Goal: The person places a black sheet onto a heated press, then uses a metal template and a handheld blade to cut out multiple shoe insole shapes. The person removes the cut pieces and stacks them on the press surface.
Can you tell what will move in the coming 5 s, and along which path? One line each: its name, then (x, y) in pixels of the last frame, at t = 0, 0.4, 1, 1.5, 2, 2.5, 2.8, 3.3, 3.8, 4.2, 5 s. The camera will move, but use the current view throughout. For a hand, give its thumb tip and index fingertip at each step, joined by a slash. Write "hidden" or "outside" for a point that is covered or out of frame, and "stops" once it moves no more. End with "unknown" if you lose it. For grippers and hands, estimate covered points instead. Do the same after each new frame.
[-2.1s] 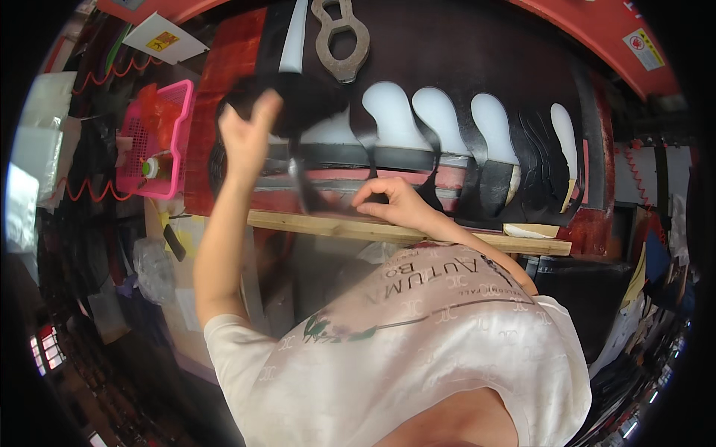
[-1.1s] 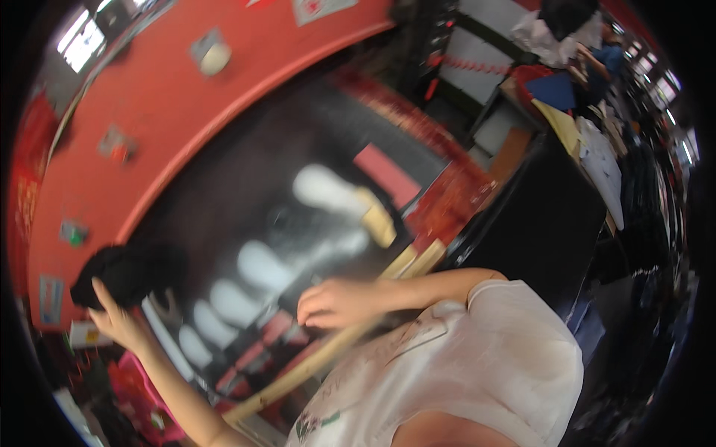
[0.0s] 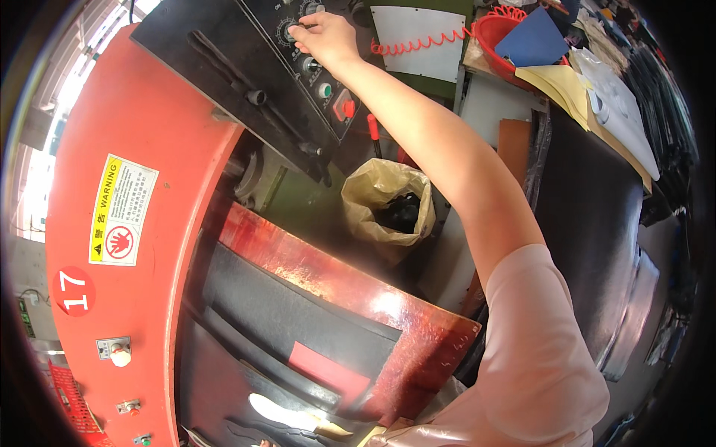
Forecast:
black sole-outline cut pieces: hidden hidden hidden outside outside (272, 439) (272, 439) outside outside outside outside
left hand: outside/(271, 444) outside/(270, 442) (285, 438)/(271, 432) outside outside (269, 440)/(246, 433) (265, 441)/(245, 435) outside outside outside outside
right hand: (289, 30)/(302, 23) (289, 31)/(302, 25) (316, 30)/(323, 28) (261, 327)/(255, 321) outside/(246, 436) (290, 441)/(261, 432) (286, 438)/(263, 429) outside outside outside outside

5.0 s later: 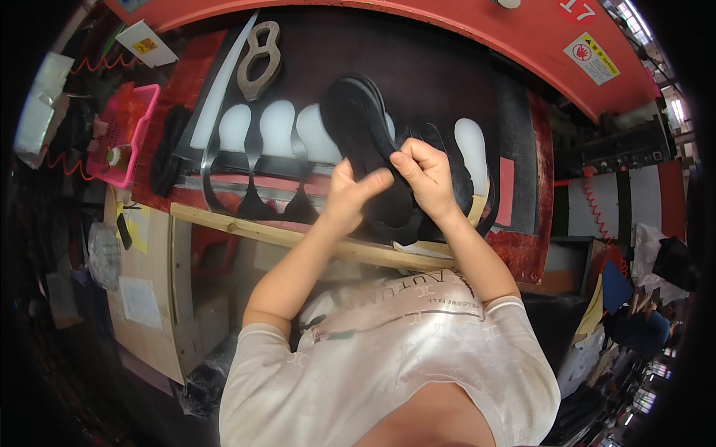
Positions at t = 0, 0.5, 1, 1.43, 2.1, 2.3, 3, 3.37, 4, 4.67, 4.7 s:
black sole-outline cut pieces: (369, 154) (388, 195) (357, 169) (340, 176) (152, 160) (161, 140) (173, 151) (172, 146) stops
black insole-shaped inner offcuts: (369, 156) (379, 178) (359, 171) (401, 209) (402, 149) (407, 148) (430, 163) (432, 168) (427, 172) (442, 182) (442, 184)
left hand: (384, 172)/(385, 151) (357, 225)/(395, 209) (360, 181)/(374, 176) (335, 235)/(314, 227) (151, 162)/(156, 165) (155, 141)/(159, 138) (165, 153)/(165, 146) (164, 143)/(161, 132) (183, 133)/(180, 131) (183, 137)/(170, 133) (182, 139)/(170, 136)
right hand: (388, 156)/(402, 171) (418, 162)/(406, 205) (431, 152)/(417, 156) (425, 229)/(415, 206) (415, 161)/(416, 160) (416, 158)/(418, 158) (438, 178)/(439, 173) (440, 185)/(440, 178) (434, 191)/(435, 184) (445, 198)/(446, 194) (446, 199)/(446, 194)

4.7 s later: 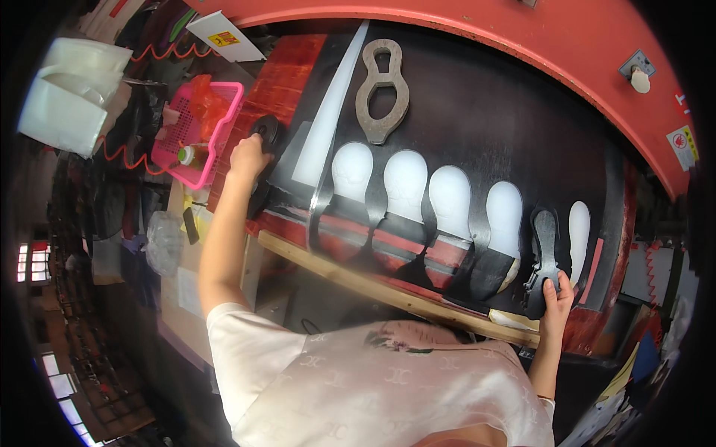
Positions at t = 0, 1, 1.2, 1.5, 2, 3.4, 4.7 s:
black insole-shaped inner offcuts: (544, 263) (531, 262) (544, 274) (599, 281) (617, 274) hidden hidden
black sole-outline cut pieces: hidden hidden hidden hidden (433, 200) (524, 213) (470, 208)
black insole-shaped inner offcuts: hidden hidden hidden hidden hidden (562, 240) (519, 236)
left hand: (272, 153)/(257, 146) (269, 137)/(257, 146) (255, 132)/(247, 132) (266, 134)/(261, 130) (326, 116)/(319, 113) (522, 181)/(507, 161) (542, 167)/(525, 189)
right hand: (544, 280)/(544, 273) (535, 282)/(536, 271) (546, 293)/(547, 282) (588, 306)/(603, 286) (629, 282)/(620, 281) (575, 229)/(570, 217) (539, 220)/(541, 210)

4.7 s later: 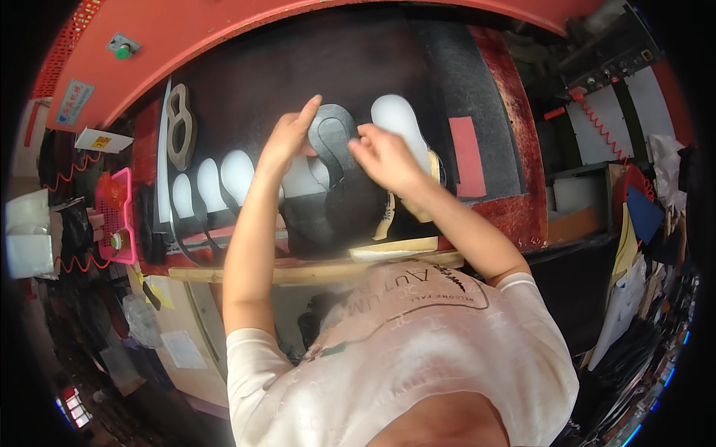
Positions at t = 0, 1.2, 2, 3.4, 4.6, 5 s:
black sole-outline cut pieces: (339, 168) (322, 187) (344, 198) (359, 209) (367, 164) (373, 178)
black insole-shaped inner offcuts: (340, 171) (327, 187) (347, 192) (360, 210) (376, 184) (382, 187)
left hand: (317, 97)/(324, 126) (316, 130)/(324, 116) (334, 134)/(328, 133) (355, 170)/(346, 163) (388, 178)/(385, 158) (383, 181)/(391, 196)
right hand: (354, 144)/(357, 133) (355, 110)/(355, 99) (319, 108)/(320, 85) (348, 69)/(333, 77) (394, 152)/(399, 168) (403, 172)/(405, 205)

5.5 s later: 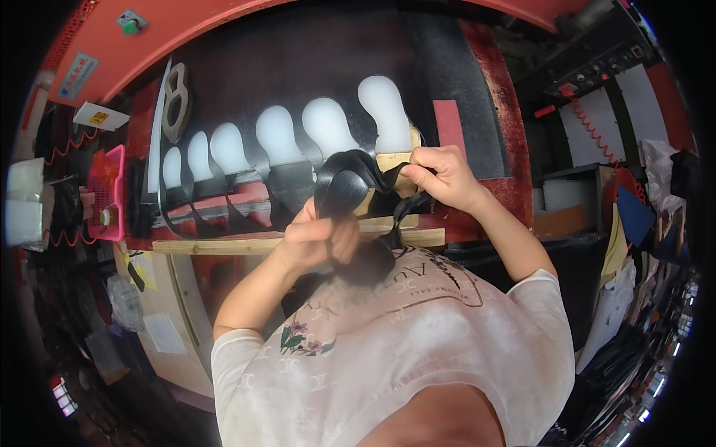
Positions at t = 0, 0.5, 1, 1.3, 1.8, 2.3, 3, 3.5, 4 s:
black sole-outline cut pieces: (360, 207) (364, 168) (386, 160) (318, 126) (272, 108) (336, 121) (180, 208) (147, 194) (149, 194)
black insole-shaped inner offcuts: (355, 223) (368, 176) (390, 166) (387, 198) hidden hidden hidden hidden hidden
left hand: (320, 222)/(340, 233) (345, 146)/(371, 174) (366, 119)/(379, 128) (260, 79)/(271, 93) (212, 92)/(226, 63) (258, 105)/(315, 79) (171, 208)/(166, 195) (136, 185)/(139, 184) (139, 180)/(128, 176)
right hand: (400, 171)/(417, 179) (406, 135)/(407, 147) (388, 156)/(392, 142) (415, 246)/(410, 242) (595, 157)/(601, 157) (533, 113)/(534, 102) (208, 232)/(208, 230) (199, 225)/(200, 218) (220, 222)/(219, 215)

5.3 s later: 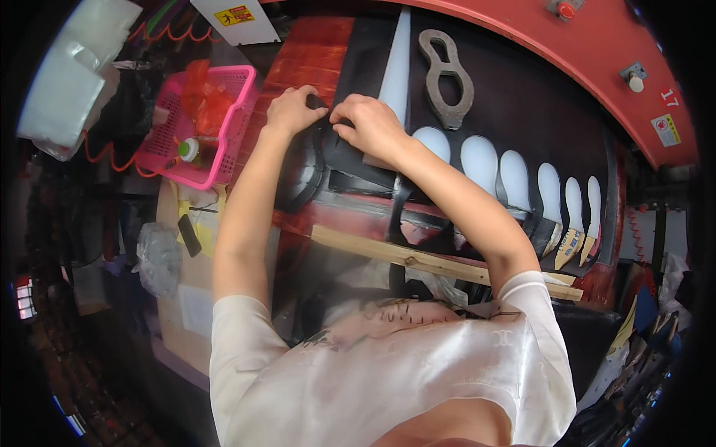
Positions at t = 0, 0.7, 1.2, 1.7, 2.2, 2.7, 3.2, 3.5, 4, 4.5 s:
large black sheet: (509, 112) (509, 112) (509, 112) (509, 112) (509, 112) (509, 112) (509, 112) (505, 122) (492, 145) (498, 140)
metal sole-shaped cutting die: (446, 78) (446, 78) (446, 78) (446, 78) (446, 78) (446, 78) (446, 78) (446, 78) (420, 90) (422, 94)
left hand: (323, 112)/(312, 93) (333, 99)/(321, 95) (331, 99)/(320, 95) (331, 99)/(320, 96) (331, 98)/(318, 96) (336, 108)/(321, 84) (406, 149)/(391, 117) (401, 139)/(403, 123) (358, 153)/(361, 135) (376, 135)/(371, 112)
right hand: (338, 129)/(337, 120) (329, 132)/(332, 126) (332, 137)/(334, 136) (329, 138)/(330, 133) (342, 104)/(343, 100) (430, 76)/(436, 57) (576, 169)/(592, 168) (597, 233)/(600, 238) (578, 263)/(585, 262) (587, 226)/(600, 226)

